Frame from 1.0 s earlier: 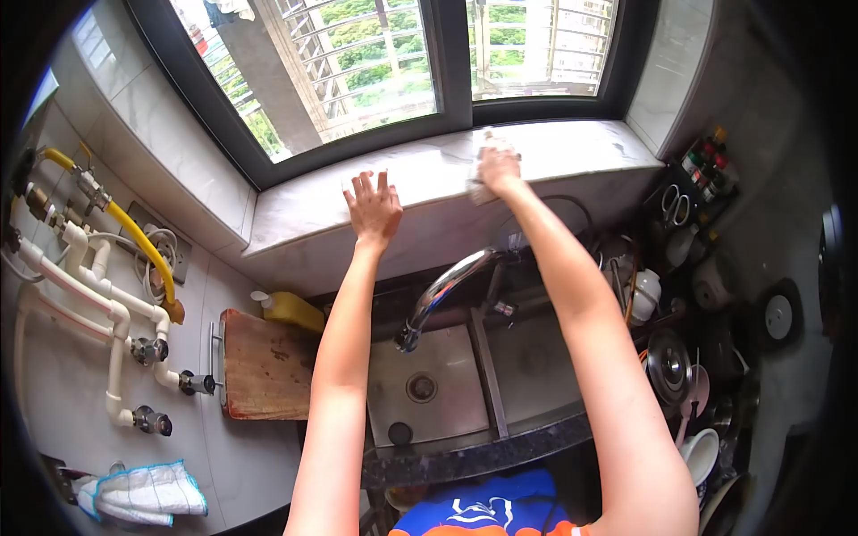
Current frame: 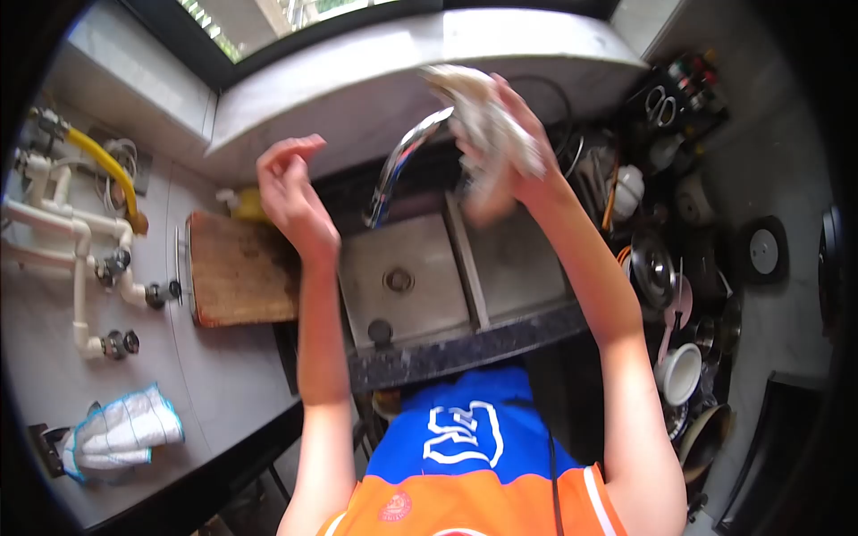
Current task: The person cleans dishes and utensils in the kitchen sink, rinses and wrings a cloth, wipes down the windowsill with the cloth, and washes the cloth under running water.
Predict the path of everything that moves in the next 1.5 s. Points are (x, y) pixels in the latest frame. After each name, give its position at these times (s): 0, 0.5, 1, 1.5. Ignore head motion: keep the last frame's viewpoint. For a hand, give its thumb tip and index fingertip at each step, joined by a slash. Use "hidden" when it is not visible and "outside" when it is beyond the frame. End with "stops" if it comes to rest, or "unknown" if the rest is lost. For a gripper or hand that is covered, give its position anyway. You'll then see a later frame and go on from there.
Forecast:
white-grey cleaning cloth: (488, 137) (468, 304) (527, 250) (554, 243)
left hand: (300, 161)/(300, 143) (464, 305)/(466, 306) (518, 269)/(507, 245) (527, 269)/(523, 276)
right hand: (499, 87)/(462, 102) (479, 298)/(477, 290) (529, 263)/(538, 252) (566, 272)/(558, 278)

